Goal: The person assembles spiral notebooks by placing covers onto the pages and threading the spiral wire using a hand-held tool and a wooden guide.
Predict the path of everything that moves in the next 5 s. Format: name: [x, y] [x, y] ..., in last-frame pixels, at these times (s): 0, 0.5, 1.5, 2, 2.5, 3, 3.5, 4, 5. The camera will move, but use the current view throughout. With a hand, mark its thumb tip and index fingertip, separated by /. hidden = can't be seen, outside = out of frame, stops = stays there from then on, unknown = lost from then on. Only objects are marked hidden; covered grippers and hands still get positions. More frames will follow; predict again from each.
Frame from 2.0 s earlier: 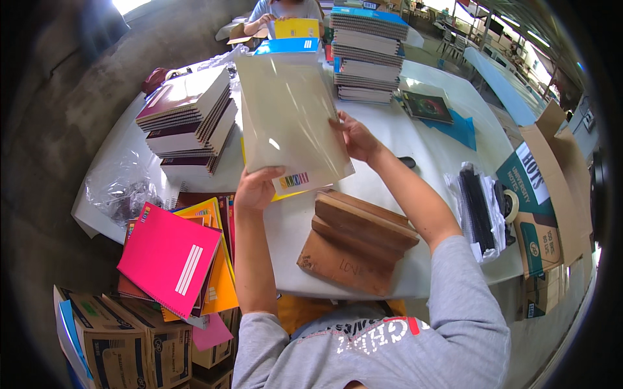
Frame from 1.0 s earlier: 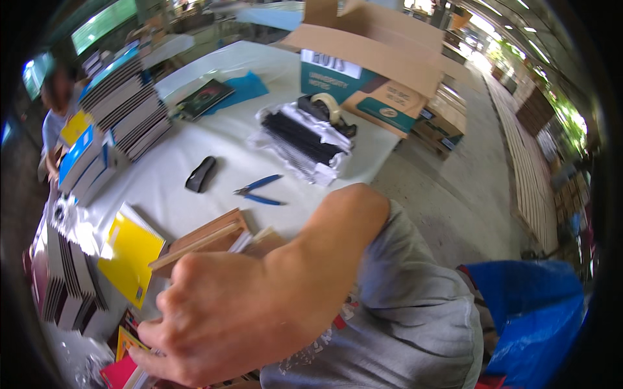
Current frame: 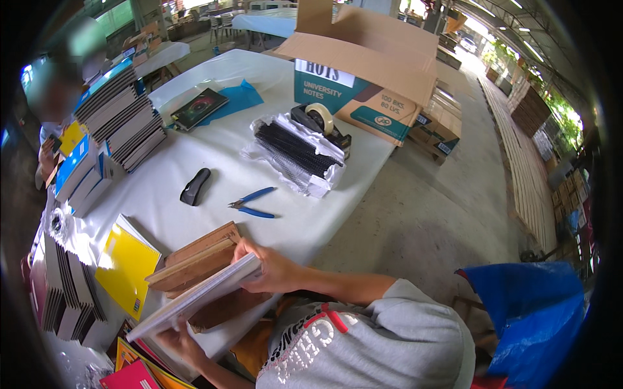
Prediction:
white notebook with clear cover: [195, 297] [189, 263] [189, 253] [155, 265] [155, 252] [161, 259] [156, 260] [148, 268] [156, 271]
black rubber threading tool: [195, 187] [195, 187] [195, 187] [195, 187] [195, 187] [195, 187] [195, 187] [195, 187] [255, 182]
black spiral wire coil: hidden hidden hidden [265, 147] [248, 128] [232, 199] [237, 208] [252, 213] [257, 215]
left hand: [178, 317]/[156, 316] [178, 313]/[153, 305] [170, 300]/[157, 295] [229, 230]/[189, 214] [218, 218]/[191, 220] [227, 223]/[206, 219] [234, 218]/[196, 223] [219, 237]/[186, 232] [223, 233]/[195, 243]
right hand: [240, 282]/[238, 263] [240, 262]/[239, 241] [250, 199]/[236, 185] [265, 152]/[263, 138] [261, 135]/[237, 122] [240, 195]/[220, 192] [243, 214]/[219, 208] [249, 216]/[227, 214] [238, 197]/[242, 199]

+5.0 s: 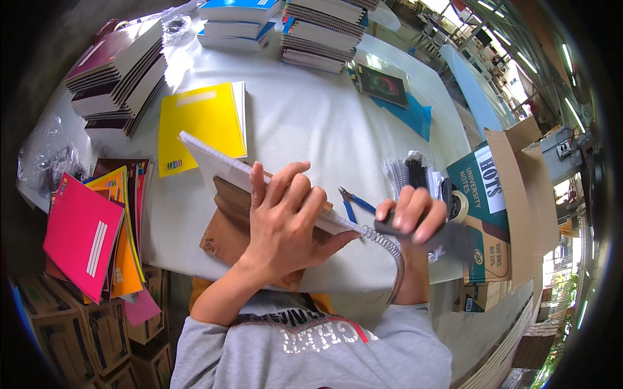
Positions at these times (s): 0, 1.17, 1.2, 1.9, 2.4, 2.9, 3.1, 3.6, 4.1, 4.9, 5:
white notebook with clear cover: [248, 180] [238, 163] [265, 158] [294, 188] [301, 186] [304, 186] [301, 185] [303, 174] [297, 177] [205, 141] [240, 157]
black rubber threading tool: [426, 236] [359, 264] [329, 235] [379, 221] [375, 186] [301, 169] [307, 177] [257, 136] [236, 128] [351, 153] [351, 153]
blue-handled cutting pliers: [353, 203] hidden hidden hidden hidden hidden hidden hidden hidden [351, 208] [365, 209]
black spiral wire coil: [394, 255] hidden hidden [383, 250] [357, 218] [330, 202] [333, 201] [308, 175] [302, 173] [244, 137] [320, 174]
left hand: [349, 228]/[318, 208] [325, 205]/[308, 153] [317, 196]/[301, 148] [309, 210]/[276, 173] [288, 186]/[249, 146] [285, 185]/[244, 147] [281, 175]/[239, 142] [268, 161]/[212, 107] [259, 157]/[208, 120] [80, 277]/[76, 248] [264, 268]/[268, 259]
right hand: [405, 231]/[405, 236] [358, 220]/[346, 217] [350, 218]/[339, 216] [371, 210]/[362, 210] [350, 175]/[341, 165] [310, 170]/[298, 165] [299, 159]/[282, 154] [280, 130]/[259, 120] [254, 134]/[233, 122] [350, 217]/[356, 197] [355, 220]/[364, 202]

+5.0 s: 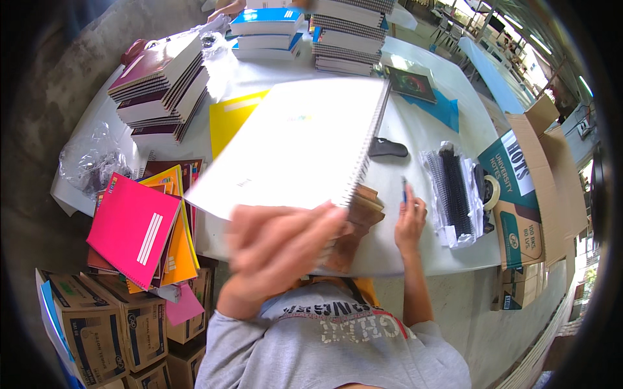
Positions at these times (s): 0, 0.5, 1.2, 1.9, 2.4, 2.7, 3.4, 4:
white notebook with clear cover: [297, 146] [312, 168] [266, 148] [126, 231] stops
yellow notebook: [232, 119] [232, 119] [232, 119] [232, 119] [254, 125] [257, 124] [259, 121] [258, 117]
blue-handled cutting pliers: [405, 194] [383, 255] [395, 241] [388, 183] hidden hidden hidden hidden
black spiral wire coil: [368, 151] [371, 177] [270, 140] [116, 272] [122, 273] stops
left hand: [327, 229]/[335, 211] [334, 233]/[356, 215] [230, 202]/[217, 192] [153, 259]/[131, 263] [246, 145]/[221, 143] [244, 146]/[225, 142] [244, 146]/[226, 140] [245, 126]/[240, 123]
right hand: [397, 209]/[403, 191] [365, 268]/[374, 247] [401, 247]/[402, 221] [393, 187]/[397, 170] [296, 115]/[298, 128] [295, 121]/[288, 129] [301, 123]/[301, 118] [298, 121]/[296, 117]

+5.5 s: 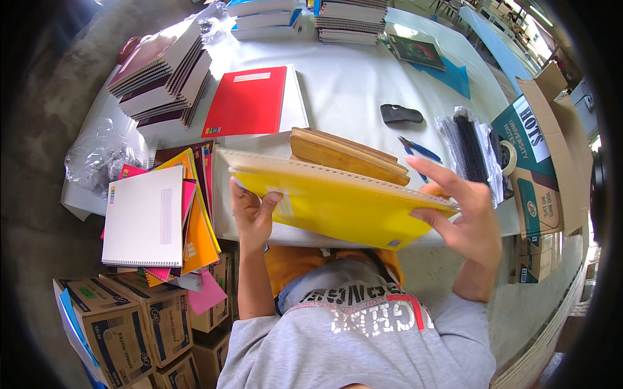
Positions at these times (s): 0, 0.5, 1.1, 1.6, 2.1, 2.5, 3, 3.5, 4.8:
yellow notebook: [336, 202] [329, 208] [336, 193] [343, 76] [338, 142] [380, 107] [372, 106] [382, 103] [368, 112]
black spiral wire coil: hidden hidden hidden hidden hidden hidden [459, 125] [450, 150] [461, 175]
left hand: [281, 191]/[253, 168] [280, 198]/[255, 178] [281, 201]/[281, 190] [290, 127]/[280, 114] [277, 165]/[273, 153] [415, 171]/[397, 122] [419, 166]/[406, 139] [423, 159]/[416, 142] [406, 172]/[373, 147]
right hand: [417, 218]/[407, 155] [380, 228]/[395, 204] [387, 225]/[395, 208] [407, 132]/[414, 108] [439, 150]/[436, 135] [447, 138]/[448, 128] [460, 146]/[451, 115] [441, 157]/[440, 139] [418, 121]/[403, 108]

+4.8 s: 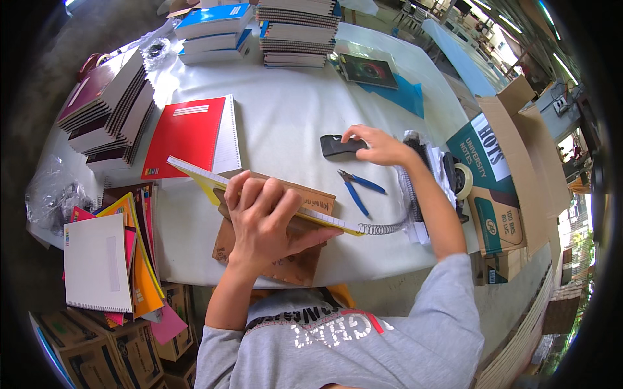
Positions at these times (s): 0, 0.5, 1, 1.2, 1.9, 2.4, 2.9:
yellow notebook: [258, 197] [256, 198] [253, 197] [258, 195] [261, 188] [272, 187] [276, 187]
black rubber threading tool: [343, 146] [380, 215] [376, 218] [388, 239] [342, 183] [309, 134] [315, 128]
black spiral wire coil: [394, 227] hidden hidden hidden [388, 228] [350, 181] [314, 173]
left hand: [332, 226]/[294, 203] [343, 218]/[296, 194] [345, 224]/[296, 202] [345, 222]/[296, 201] [343, 212]/[293, 163] [292, 182]/[233, 151] [274, 171]/[213, 142]
right hand: [359, 154]/[343, 141] [384, 205]/[368, 207] [382, 202]/[371, 209] [388, 224]/[381, 223] [348, 176]/[332, 174] [320, 135]/[310, 127] [299, 136]/[284, 124]

